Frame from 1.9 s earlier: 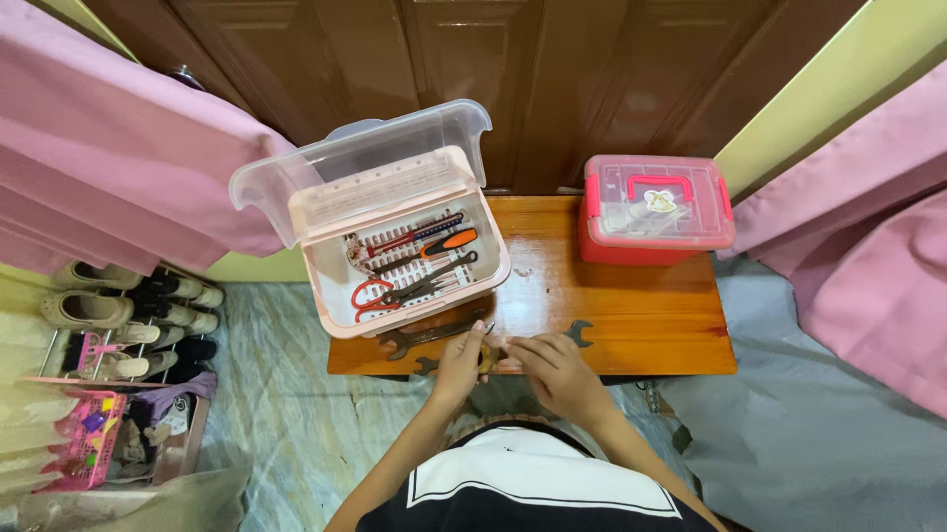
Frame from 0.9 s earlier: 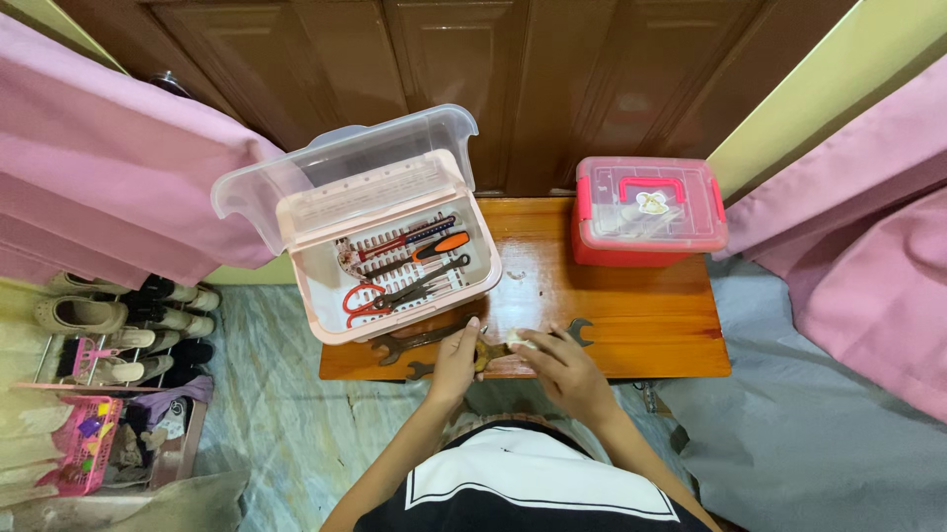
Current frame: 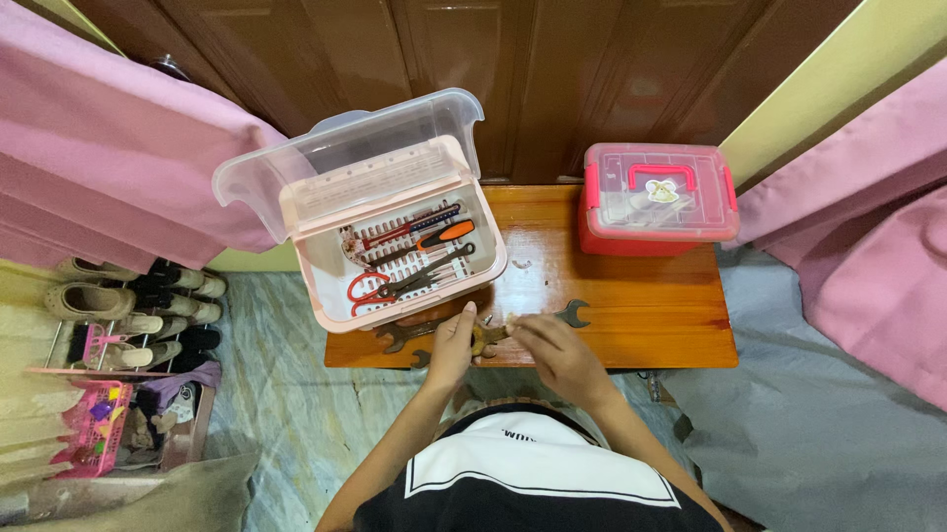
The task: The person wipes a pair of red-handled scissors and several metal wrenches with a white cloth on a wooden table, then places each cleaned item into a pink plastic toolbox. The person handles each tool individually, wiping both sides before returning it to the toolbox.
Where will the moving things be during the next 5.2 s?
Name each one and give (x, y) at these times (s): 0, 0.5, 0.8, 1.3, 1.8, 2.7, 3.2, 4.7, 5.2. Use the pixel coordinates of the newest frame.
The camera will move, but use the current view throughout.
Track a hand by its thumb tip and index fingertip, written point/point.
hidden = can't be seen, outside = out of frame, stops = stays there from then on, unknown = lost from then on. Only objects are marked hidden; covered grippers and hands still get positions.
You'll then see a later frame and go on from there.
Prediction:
medium wrench with a brass-colored end: (527, 327) (526, 325) (527, 323) (531, 315) (518, 317) (519, 322) (516, 306) (502, 340) (523, 321)
small white cloth wad: (512, 327) (539, 313) (519, 325) (489, 331) (565, 307) (574, 314) (568, 322) (569, 294) (605, 293)
left hand: (469, 307)/(484, 332) (470, 305)/(484, 333) (471, 303)/(484, 330) (473, 295)/(490, 319) (460, 298)/(478, 324) (469, 295)/(477, 322) (485, 289)/(488, 286) (515, 315)/(515, 315) (492, 319)/(501, 380)
right hand: (527, 347)/(510, 329) (541, 336)/(531, 310) (524, 350)/(512, 327) (500, 353)/(488, 329) (563, 318)/(559, 303) (553, 318)/(556, 301) (546, 327)/(544, 318) (548, 293)/(544, 305) (584, 289)/(571, 291)

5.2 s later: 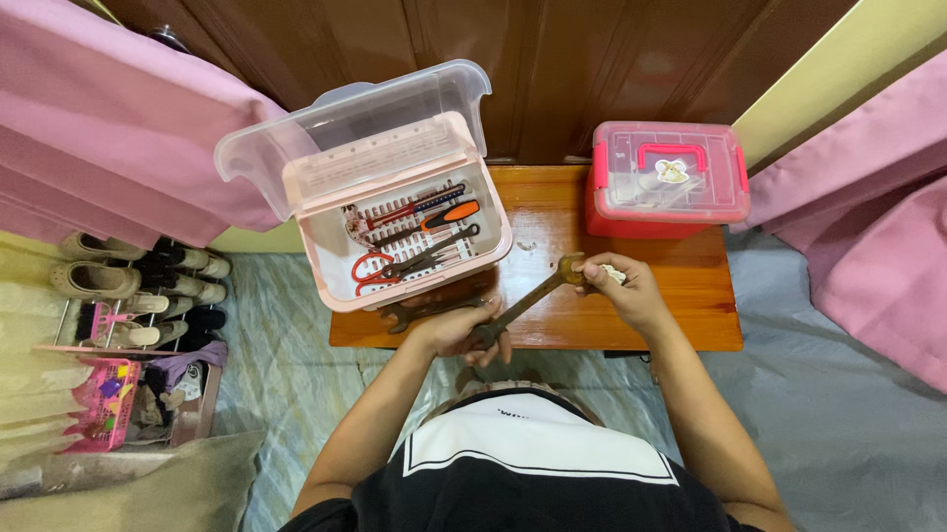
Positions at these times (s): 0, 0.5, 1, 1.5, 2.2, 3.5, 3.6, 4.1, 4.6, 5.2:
medium wrench with a brass-colored end: (528, 300) (533, 302) (525, 311) (526, 310) (517, 314) (522, 299) (521, 300) (517, 293) (508, 297) (509, 304)
small white cloth wad: (613, 273) (618, 274) (531, 309) (562, 294) hidden hidden hidden hidden hidden (550, 295)
left hand: (497, 298)/(504, 359) (503, 313)/(495, 328) (507, 326)/(490, 314) (503, 330)/(481, 317) (500, 332)/(473, 322) (507, 314)/(476, 307) (510, 316)/(483, 306) (502, 309)/(474, 305) (491, 315)/(462, 308) (491, 321)/(463, 315)
right hand: (591, 269)/(578, 271) (601, 260)/(590, 260) (529, 315)/(529, 298) (553, 305)/(564, 281) (551, 315)/(534, 296) (560, 300)/(542, 288) (546, 307)/(527, 296) (555, 296)/(536, 285) (569, 291)/(549, 277) (555, 309)/(535, 293)

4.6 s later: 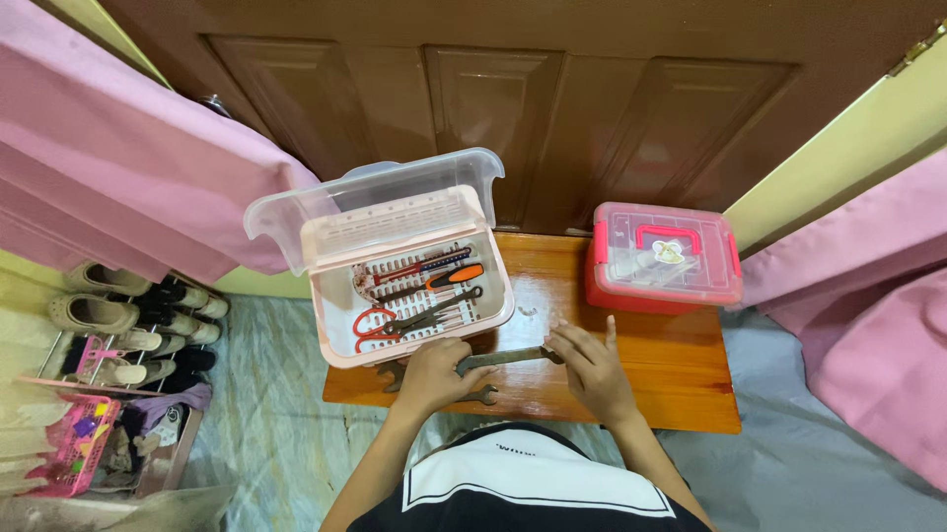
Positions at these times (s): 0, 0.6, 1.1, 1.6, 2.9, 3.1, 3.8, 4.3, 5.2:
medium wrench with a brass-colored end: (509, 356) (509, 363) (511, 374) (514, 377) (517, 365) (514, 364) (530, 366) (510, 352) (509, 346)
small white cloth wad: hidden (549, 357) hidden hidden hidden hidden (591, 362) (617, 343) (579, 341)
left hand: (491, 373)/(464, 364) (491, 379)/(464, 371) (493, 388)/(471, 376) (500, 392)/(482, 372) (500, 382)/(478, 368) (492, 380)/(474, 369) (483, 347)/(488, 368) (461, 338)/(470, 363) (457, 335)/(468, 361)
right hand: (568, 354)/(550, 339) (554, 371)/(535, 354) (535, 390)/(518, 373) (546, 388)/(529, 369) (559, 376)/(558, 350) (558, 377)/(557, 350) (571, 367)/(568, 369) (599, 332)/(605, 335) (571, 339)/(571, 325)

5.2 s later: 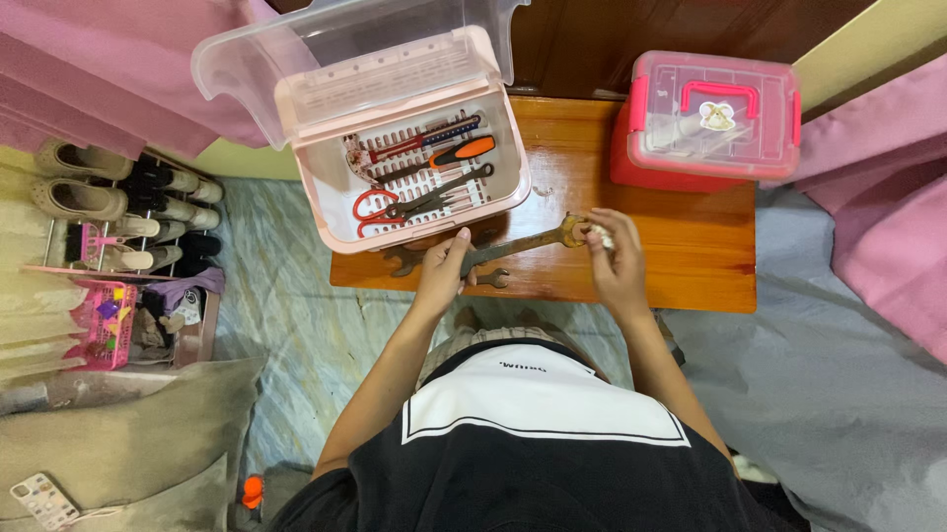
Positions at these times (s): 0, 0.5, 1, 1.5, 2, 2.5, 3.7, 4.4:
medium wrench with a brass-colored end: (521, 244) (535, 253) (537, 252) (531, 257) (536, 257) (540, 253) (595, 245) (591, 237)
small white cloth wad: (599, 236) (614, 238) (615, 249) (593, 252) (600, 251) (624, 243) hidden hidden
left hand: (463, 232)/(476, 260) (483, 238)/(492, 265) (485, 255)/(491, 242) (492, 276)/(483, 247) (484, 233)/(495, 259) (494, 232)/(497, 261) (573, 250)/(568, 226) (571, 250)/(565, 222)
right hand: (591, 234)/(592, 219) (599, 228)/(588, 241) (606, 234)/(592, 245) (567, 261)/(575, 235) (575, 252)/(579, 236) (610, 236)/(617, 221) (603, 252)/(603, 241) (604, 243)/(603, 233)

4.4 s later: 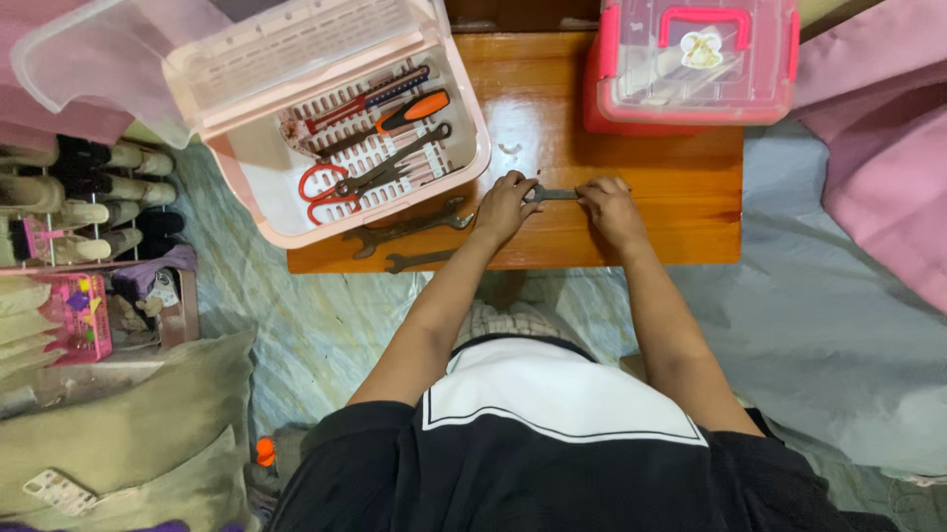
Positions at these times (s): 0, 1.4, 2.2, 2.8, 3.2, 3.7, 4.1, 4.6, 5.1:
large dark open-end wrench: (410, 226) (414, 220) (443, 246) (482, 236) (503, 219) (511, 211) (512, 209) (515, 205) (516, 202)
small white cloth wad: hidden (479, 202) (512, 226) (584, 240) (619, 226) (624, 228) (632, 224) (655, 212) (545, 211)
left hand: (544, 209)/(537, 179) (372, 243)/(355, 231) (390, 273)/(378, 261) (414, 252)/(399, 234) (436, 234)/(426, 224) (440, 231)/(432, 214) (433, 223)/(431, 204) (412, 196)/(436, 195) (413, 187)/(441, 193)
right hand: (579, 199)/(578, 188) (456, 202)/(463, 201) (492, 238)/(498, 242) (559, 243)/(555, 244) (598, 222)/(593, 221) (613, 211)/(605, 203) (605, 224)/(606, 207) (627, 194)/(649, 171) (536, 210)/(544, 181)

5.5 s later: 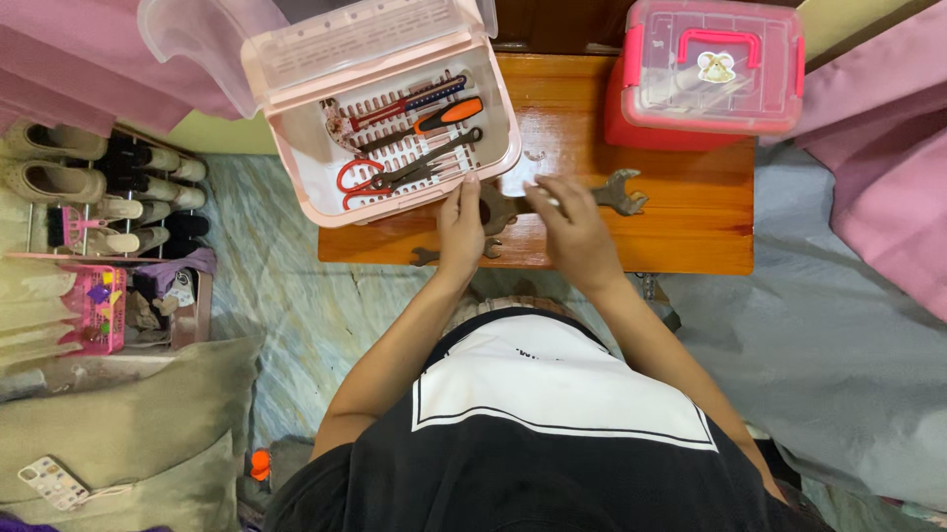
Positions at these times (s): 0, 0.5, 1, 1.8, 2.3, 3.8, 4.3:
large dark open-end wrench: (556, 201) (547, 191) (549, 152) (543, 163) (544, 170) (527, 195) (538, 186)
small white cloth wad: (547, 201) (519, 188) (515, 155) (545, 159) (530, 166) (565, 188) hidden
left hand: (469, 178)/(496, 189) (466, 159)/(489, 179) (465, 114)/(488, 134) (458, 129)/(481, 150) (455, 139)/(482, 155) (438, 174)/(458, 185) (453, 161)/(477, 178)
right hand: (553, 216)/(529, 191) (534, 209)/(516, 189) (531, 176)/(509, 161) (557, 174)/(541, 156) (542, 182)/(527, 165) (576, 202)/(567, 182) (546, 207)/(530, 190)

